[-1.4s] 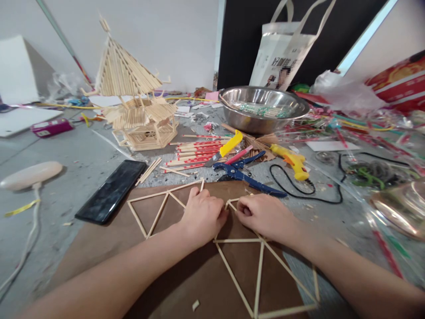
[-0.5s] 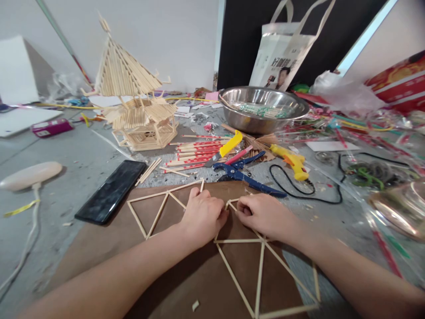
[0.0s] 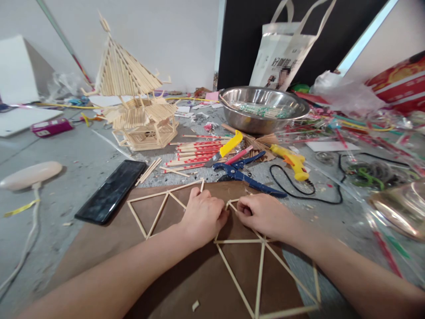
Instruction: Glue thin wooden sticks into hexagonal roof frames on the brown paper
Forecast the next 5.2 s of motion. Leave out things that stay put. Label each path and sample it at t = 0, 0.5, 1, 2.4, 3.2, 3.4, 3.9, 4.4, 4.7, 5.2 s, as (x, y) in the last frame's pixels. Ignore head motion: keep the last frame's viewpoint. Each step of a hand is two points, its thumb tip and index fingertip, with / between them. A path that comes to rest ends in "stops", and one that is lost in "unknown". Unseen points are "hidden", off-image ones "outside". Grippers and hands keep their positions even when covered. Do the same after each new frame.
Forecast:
hexagonal wooden stick frame: (264, 241) (265, 240) (267, 238) (274, 220) (241, 216) (240, 216) (238, 218) (237, 221) stops
left hand: (226, 210)/(217, 215) (228, 209)/(217, 215) (232, 205)/(221, 214) (225, 182)/(226, 192) (216, 179)/(211, 189) (215, 180)/(211, 190) (215, 179)/(211, 190) (216, 180)/(209, 192) (217, 180)/(210, 193) (216, 186)/(209, 195)
right hand: (241, 211)/(245, 218) (242, 209)/(245, 217) (244, 205)/(247, 212) (259, 176)/(261, 188) (269, 188)/(267, 188) (267, 189)/(267, 192) (266, 191)/(266, 193) (268, 187)/(262, 190) (266, 189)/(265, 194) (269, 187)/(267, 193)

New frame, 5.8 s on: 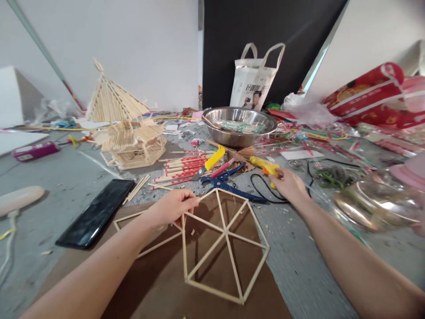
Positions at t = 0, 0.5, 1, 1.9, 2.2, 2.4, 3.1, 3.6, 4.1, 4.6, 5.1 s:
hexagonal wooden stick frame: (226, 231) (223, 225) (213, 215) (207, 210) (207, 210) (207, 210) (207, 210) (207, 210) (207, 210) (195, 184) (184, 175)
yellow hot glue gun: (268, 167) (272, 171) (281, 162) (274, 179) (274, 181) (273, 182) (275, 180) (274, 180) (275, 173) (266, 156) (264, 161)
left hand: (202, 201)/(195, 210) (201, 200)/(194, 203) (192, 192)/(186, 195) (186, 185)/(183, 189) (186, 186)/(183, 189) (186, 185)/(183, 188) (186, 186)/(183, 188) (186, 186)/(183, 189) (186, 185)/(183, 188) (168, 172)/(167, 175) (156, 166)/(158, 172)
right hand: (270, 176)/(274, 172) (277, 178)/(271, 174) (282, 180)/(278, 177) (271, 191)/(269, 193) (271, 195)/(269, 193) (269, 196)/(269, 195) (271, 194)/(271, 195) (270, 194)/(270, 195) (269, 184)/(269, 187) (263, 155)/(265, 163) unknown

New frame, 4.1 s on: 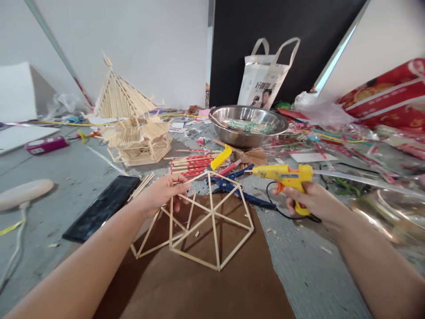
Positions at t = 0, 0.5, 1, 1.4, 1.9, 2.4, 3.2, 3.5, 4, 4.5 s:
hexagonal wooden stick frame: (212, 212) (201, 185) (189, 174) (192, 177) stops
yellow hot glue gun: (288, 177) (277, 158) (274, 163) (272, 166) stops
left hand: (192, 186)/(188, 188) (174, 171)/(172, 173) (162, 165)/(163, 171) (162, 166)/(162, 172) (122, 160)/(125, 157) (135, 161)/(131, 158) (126, 122)/(127, 126) (127, 113)/(123, 116) (139, 126)/(126, 112) (136, 131)/(126, 114)
right hand: (280, 189)/(278, 191) (273, 157)/(275, 165) unknown

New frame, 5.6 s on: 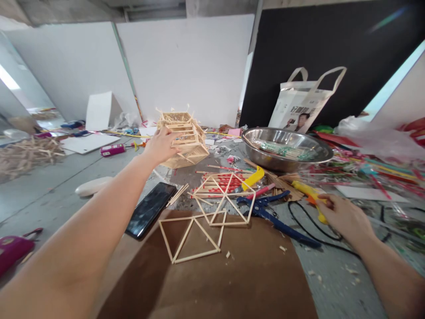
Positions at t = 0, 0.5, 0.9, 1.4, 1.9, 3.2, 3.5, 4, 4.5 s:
yellow hot glue gun: (310, 194) (310, 194) (311, 195) (311, 194) (310, 195) (317, 201) stops
left hand: (180, 149)/(181, 134) (180, 156)/(182, 141) (178, 170)/(181, 158) (170, 175)/(174, 168) (170, 177)/(174, 172) outside outside (217, 283)/(222, 272) (205, 260)/(208, 253)
right hand: (318, 201)/(319, 198) (318, 201)/(319, 198) (318, 201)/(319, 198) (318, 201)/(318, 198) (319, 199)/(321, 199) (261, 219)/(265, 231) (251, 223)/(248, 220) (242, 216)/(244, 221) (241, 214)/(244, 221)

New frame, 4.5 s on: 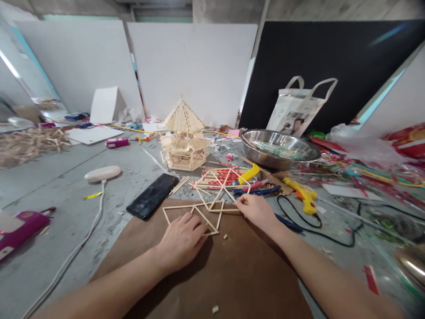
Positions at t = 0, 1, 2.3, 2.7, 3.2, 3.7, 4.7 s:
hexagonal wooden stick frame: (222, 187) (224, 187) (255, 241) (245, 246) (236, 244) (235, 243) (231, 251)
half-hexagon wooden stick frame: (193, 218) (194, 218) (193, 213) (193, 214) (194, 208) (202, 208) (214, 245)
left hand: (205, 235)/(208, 231) (204, 234)/(198, 238) (196, 228)/(196, 232) (196, 225)/(198, 226) (182, 208)/(188, 202) (186, 202)/(190, 196) (212, 206)/(216, 204)
right hand: (237, 201)/(239, 208) (242, 205)/(247, 214) (298, 264)/(307, 270) (294, 275)/(294, 278) (283, 282)/(278, 279) (273, 254)/(273, 256) (248, 223)/(245, 222)

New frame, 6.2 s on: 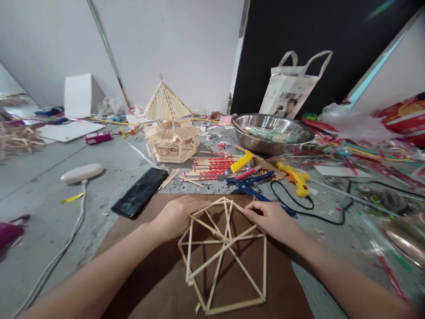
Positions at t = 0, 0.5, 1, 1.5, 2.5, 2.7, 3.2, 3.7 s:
left hand: (201, 213)/(213, 205) (186, 212)/(205, 210) (197, 215)/(204, 213) (198, 220)/(190, 223) (188, 221)/(182, 229) (187, 225)/(181, 232) (186, 229)/(182, 238) (189, 228)/(183, 242)
right hand: (245, 210)/(244, 217) (241, 209)/(240, 214) (240, 212)/(242, 216) (239, 212)/(239, 215) (242, 208)/(240, 207) (243, 210)/(239, 209) (242, 211)/(239, 211) (243, 211)/(240, 213)

